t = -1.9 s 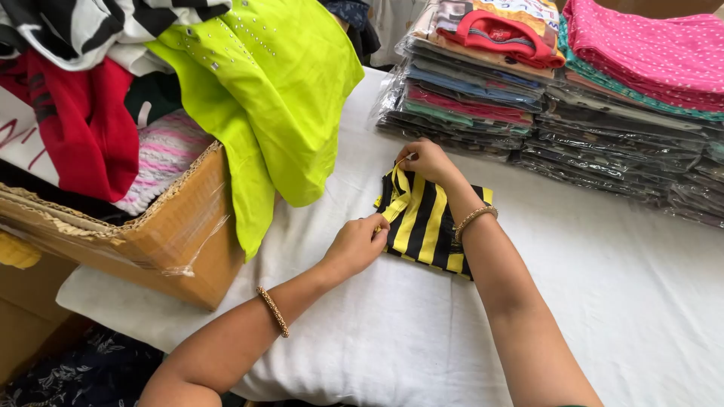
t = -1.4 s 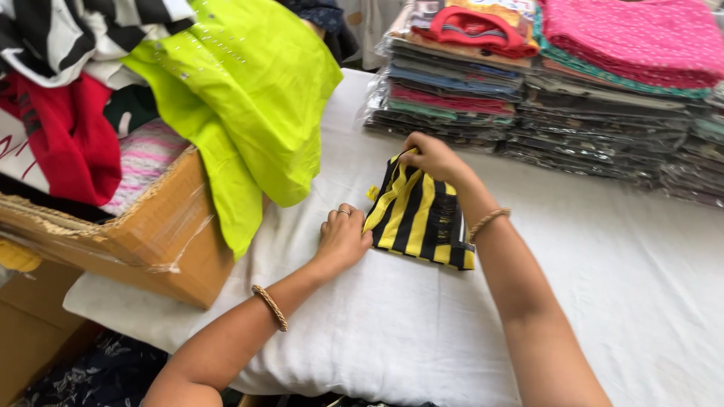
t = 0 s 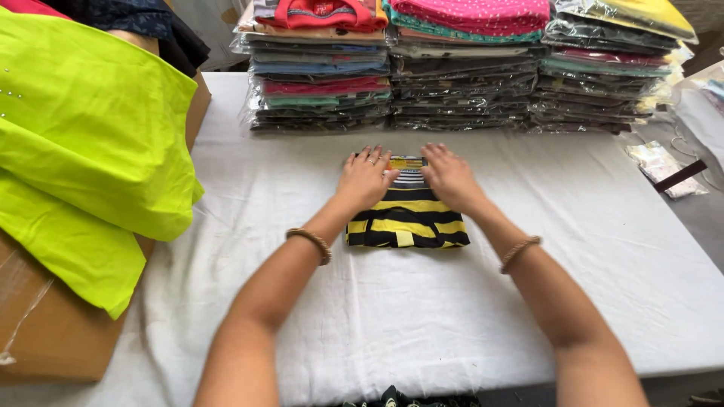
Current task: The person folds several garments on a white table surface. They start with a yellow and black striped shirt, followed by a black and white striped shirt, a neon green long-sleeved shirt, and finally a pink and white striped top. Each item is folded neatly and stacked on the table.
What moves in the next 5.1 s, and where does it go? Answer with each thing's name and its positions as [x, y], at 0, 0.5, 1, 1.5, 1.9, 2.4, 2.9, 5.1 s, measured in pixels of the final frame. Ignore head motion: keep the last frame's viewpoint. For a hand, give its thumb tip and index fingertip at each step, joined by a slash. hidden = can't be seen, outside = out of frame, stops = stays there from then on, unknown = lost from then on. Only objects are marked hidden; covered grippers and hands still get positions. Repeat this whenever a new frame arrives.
yellow and black striped shirt: [405, 203] [405, 203] [408, 202] [405, 196] [460, 190] [629, 146] [598, 163] hidden
left hand: [396, 171]/[389, 151] [396, 170]/[396, 154] [362, 160]/[361, 158] [367, 224]/[351, 220] [402, 166]/[396, 144] [589, 121]/[593, 112] [577, 192]/[576, 180] outside
right hand: [424, 168]/[424, 147] [476, 215]/[465, 201] [459, 239]/[461, 234] [443, 229]/[458, 233] [512, 183]/[521, 168] [706, 126]/[693, 122] [648, 175]/[649, 173] outside

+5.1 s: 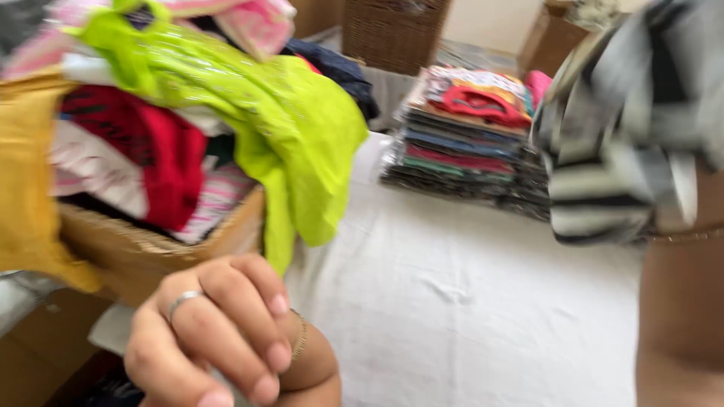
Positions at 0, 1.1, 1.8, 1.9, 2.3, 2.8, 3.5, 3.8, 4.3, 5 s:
black and white striped shirt: [628, 130] [439, 259] [458, 223] [473, 212] [508, 167] [486, 240] [464, 248] [487, 193] [502, 279] [486, 291]
left hand: outside/[217, 397] [410, 219]/[407, 217] [381, 179]/[387, 170] [385, 157]/[386, 146] [411, 139]/[416, 131] outside [393, 206]/[388, 189] [390, 121]/[392, 110] [404, 308]/[446, 291] [429, 228]/[430, 209]
right hand: outside [528, 282]/[521, 253] [614, 209]/[619, 201] [640, 201]/[652, 189] [657, 192]/[651, 176] [581, 245]/[569, 220] [519, 206]/[524, 195] [613, 152]/[621, 144] [659, 338]/[645, 317] [552, 234]/[550, 223]

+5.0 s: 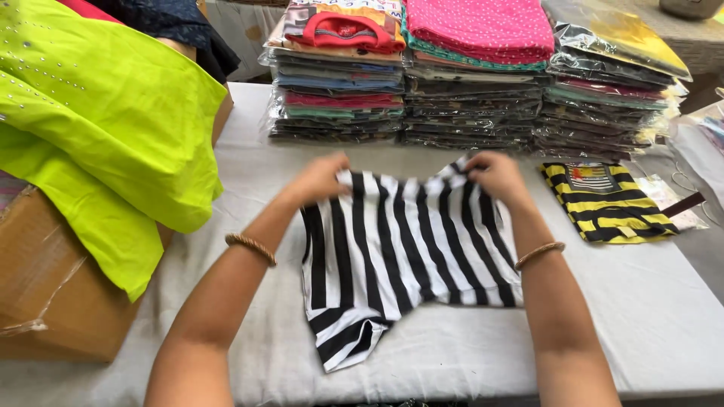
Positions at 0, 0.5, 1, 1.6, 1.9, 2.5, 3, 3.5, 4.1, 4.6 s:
black and white striped shirt: [413, 243] [390, 205] [389, 210] [394, 227] [393, 236] [393, 223] stops
left hand: [349, 191]/[348, 170] [310, 288]/[317, 248] [298, 270]/[299, 263] [284, 296]/[292, 293] [294, 285]/[295, 282] [289, 269]/[306, 251] [273, 225]/[279, 212] [330, 253]/[335, 225] [318, 161]/[314, 150] [319, 163]/[319, 151]
right hand: [471, 174]/[468, 164] [497, 271]/[485, 254] [501, 267]/[500, 265] [520, 300]/[517, 294] [516, 302]/[511, 298] [491, 289]/[485, 259] [507, 268]/[506, 245] [451, 254]/[444, 224] [464, 185]/[467, 170] [471, 181]/[473, 175]

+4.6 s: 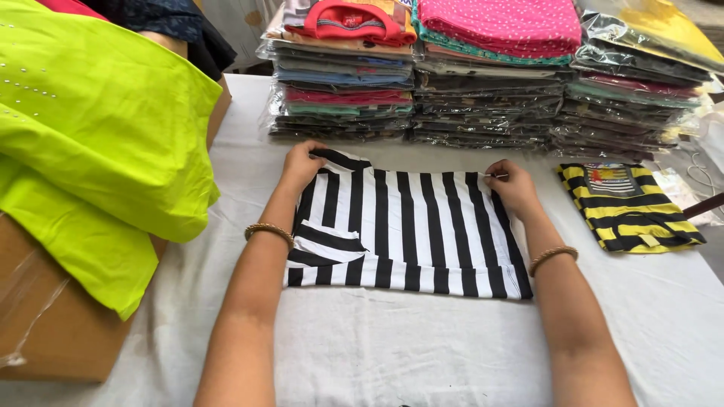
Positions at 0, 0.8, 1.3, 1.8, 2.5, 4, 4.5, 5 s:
black and white striped shirt: [407, 230] [398, 236] [406, 243] [407, 244] [402, 240] [397, 226] [390, 226] [362, 228]
left hand: [325, 161]/[326, 149] [314, 183]/[303, 170] [321, 202]/[319, 186] [332, 209]/[343, 206] [303, 191]/[297, 182] [477, 263]/[471, 245] [496, 265]/[511, 259] [333, 249]/[335, 243]
right hand: [487, 179]/[490, 173] [448, 214]/[445, 191] [471, 206]/[468, 187] [471, 206]/[467, 188] [511, 185]/[506, 179] [492, 195]/[499, 186] [492, 187]/[502, 176] [361, 164]/[351, 158]

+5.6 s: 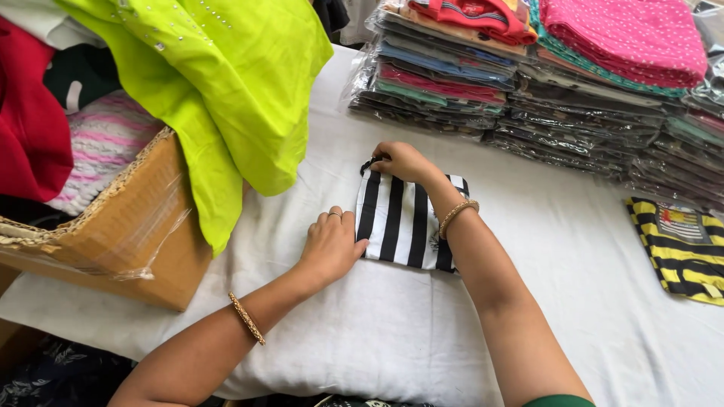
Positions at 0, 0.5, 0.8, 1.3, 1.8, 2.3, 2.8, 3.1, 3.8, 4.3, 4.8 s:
black and white striped shirt: [407, 220] [525, 178] [536, 199] [517, 236] [517, 236] [517, 236] [524, 223] [667, 272] outside [684, 236] [683, 235]
left hand: [364, 243]/[347, 226] [449, 154]/[457, 129] [501, 137]/[507, 123] [461, 243]/[454, 237] [498, 207]/[492, 180] [467, 236]/[464, 208] [455, 227]/[460, 225] [623, 193]/[641, 179] [694, 248]/[709, 247] [656, 283]/[665, 271] [651, 270]/[658, 270]
right hand: [373, 167]/[375, 156] [620, 152]/[625, 128] [619, 176]/[623, 163] [568, 270]/[558, 258] [504, 209]/[511, 188] [507, 253]/[519, 225] [542, 272]/[536, 260] [717, 279]/outside outside outside outside

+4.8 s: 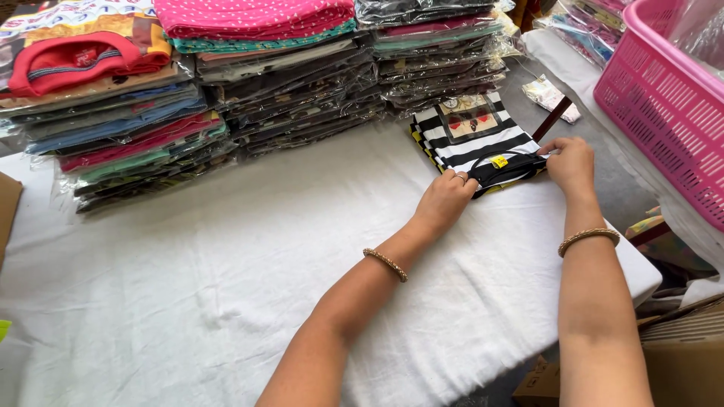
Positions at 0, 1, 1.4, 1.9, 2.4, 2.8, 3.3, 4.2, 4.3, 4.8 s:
black and white striped shirt: [477, 138] [474, 189] stops
neon green long-sleeved shirt: [3, 330] outside [192, 344] [366, 230] [261, 206] [330, 270] [338, 268] [339, 268] [322, 247] [314, 262]
left hand: [465, 191]/[469, 188] outside [279, 189]/[269, 166] [258, 257]/[258, 253] [104, 319]/[108, 283] [227, 273]/[225, 256] [259, 227]/[270, 203] [218, 209]/[213, 196] [175, 178]/[170, 168] outside/[281, 336]
right hand: [550, 163]/[536, 151] [486, 149]/[493, 138] [310, 237]/[297, 150] [450, 109]/[442, 98] [470, 203]/[442, 172] [391, 250]/[371, 224] [345, 254]/[339, 245] [417, 165]/[416, 154] [412, 143]/[412, 137] [407, 319]/[384, 285]

